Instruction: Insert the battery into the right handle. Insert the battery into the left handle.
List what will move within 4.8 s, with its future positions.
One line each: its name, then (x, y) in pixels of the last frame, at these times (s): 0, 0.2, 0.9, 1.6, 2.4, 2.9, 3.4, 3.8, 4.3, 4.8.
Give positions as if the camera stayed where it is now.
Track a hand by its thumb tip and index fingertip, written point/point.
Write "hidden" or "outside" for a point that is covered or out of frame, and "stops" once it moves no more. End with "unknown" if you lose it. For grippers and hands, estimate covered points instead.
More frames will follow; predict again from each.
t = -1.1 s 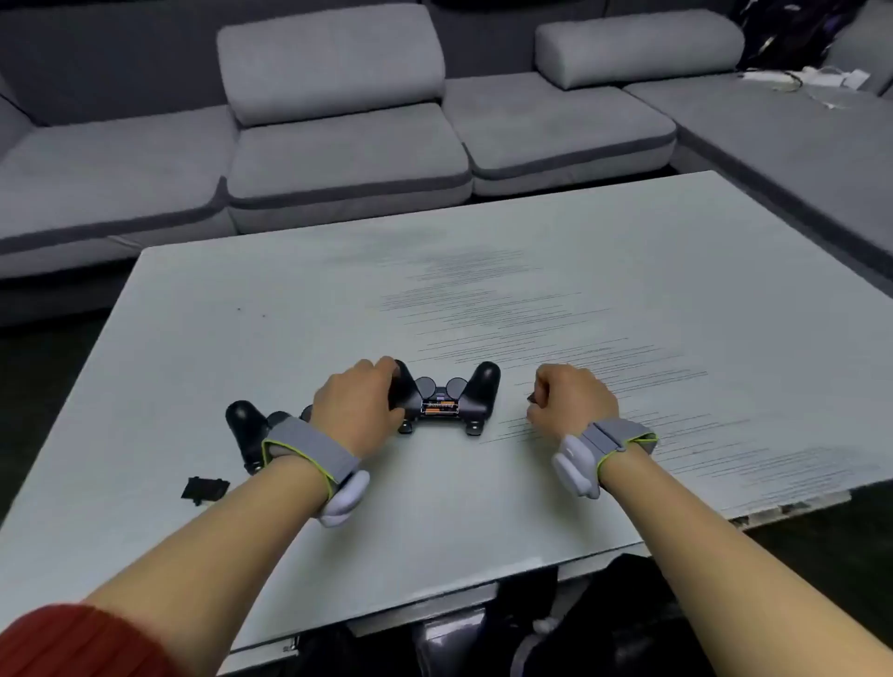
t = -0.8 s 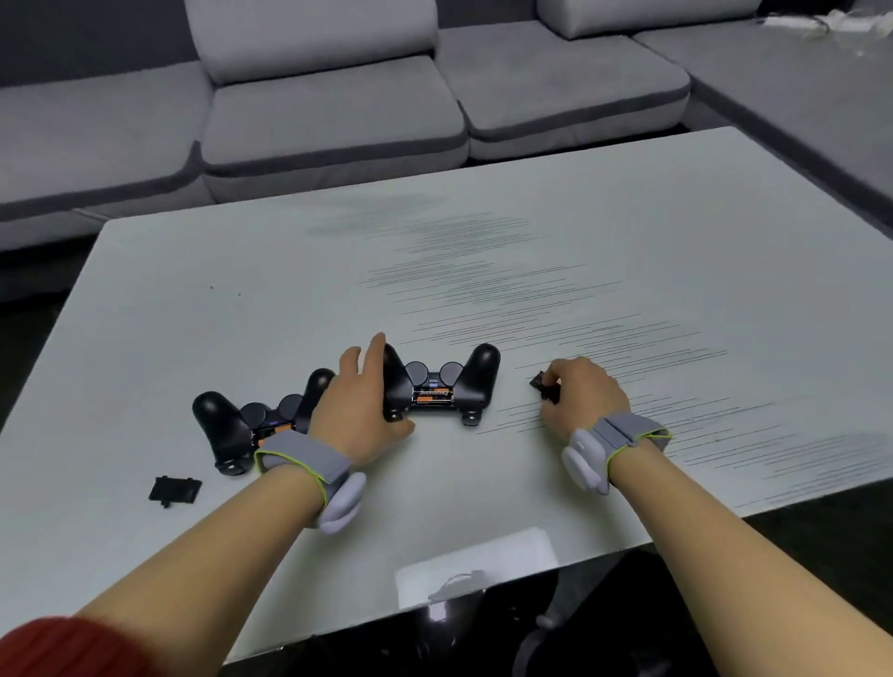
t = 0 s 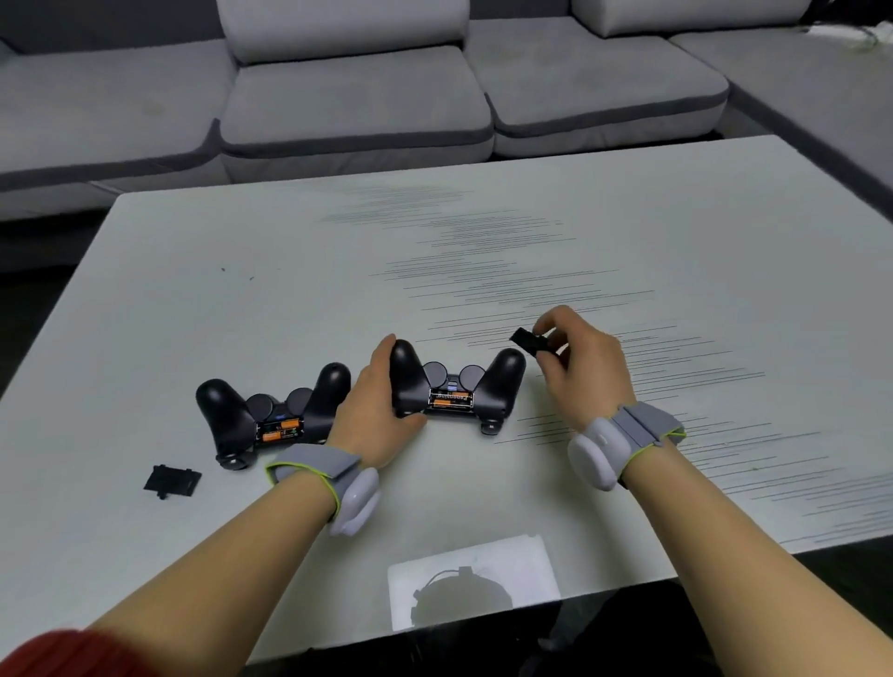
black plastic battery cover: (530, 341) (465, 372) (443, 400) stops
black plastic battery cover: (172, 482) (172, 482) (172, 482) (172, 482) (172, 482) (172, 482) (172, 482) (172, 483) (167, 507) (237, 454)
left hand: (424, 413)/(394, 332) (426, 413)/(398, 335) (428, 415)/(397, 337) (427, 416)/(396, 339) (432, 416)/(393, 338) (334, 385)/(344, 384) (201, 392)/(209, 373) (211, 389)/(221, 374) (204, 394)/(218, 379) (211, 412)/(220, 377)
right hand: (550, 351)/(535, 330) (491, 367)/(469, 356) (463, 386)/(444, 380) (464, 386)/(454, 383) (465, 404)/(447, 372) (381, 392)/(414, 409) (164, 523)/(179, 501) (188, 503)/(158, 478) (183, 489)/(167, 482) (247, 451)/(219, 449)

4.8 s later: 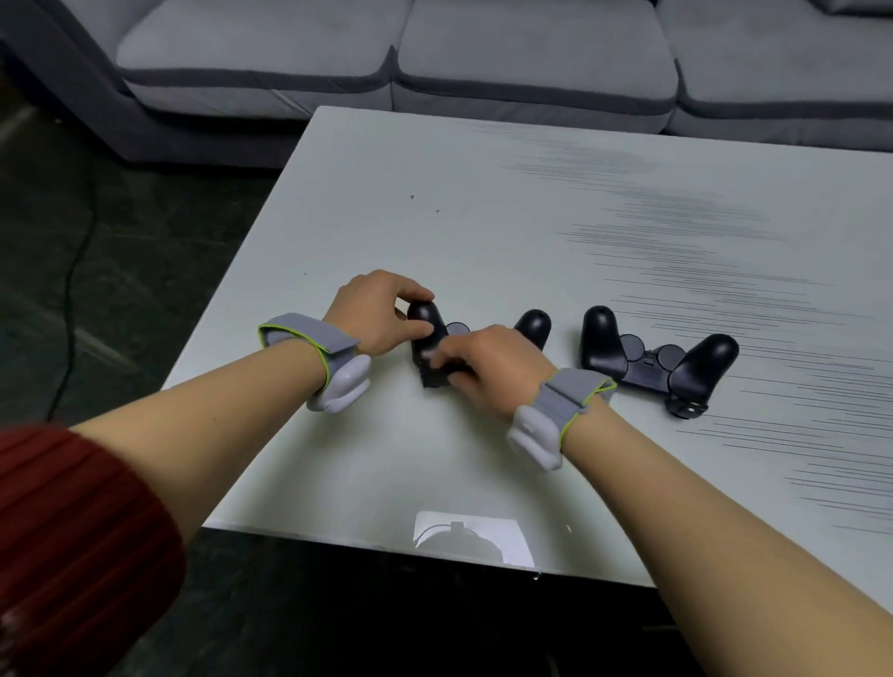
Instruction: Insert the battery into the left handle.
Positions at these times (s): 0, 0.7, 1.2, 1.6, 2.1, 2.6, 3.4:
black plastic battery cover: (441, 371) (472, 352) (468, 360) (468, 360) (468, 361) (466, 361) (478, 363)
left hand: (431, 327)/(435, 297) (444, 375)/(437, 295) stops
right hand: (459, 371)/(431, 362) (492, 343)/(466, 334) (489, 346)/(463, 341) (488, 344)/(463, 340) (483, 344)/(458, 338) (481, 352)/(474, 356) (511, 353)/(494, 349)

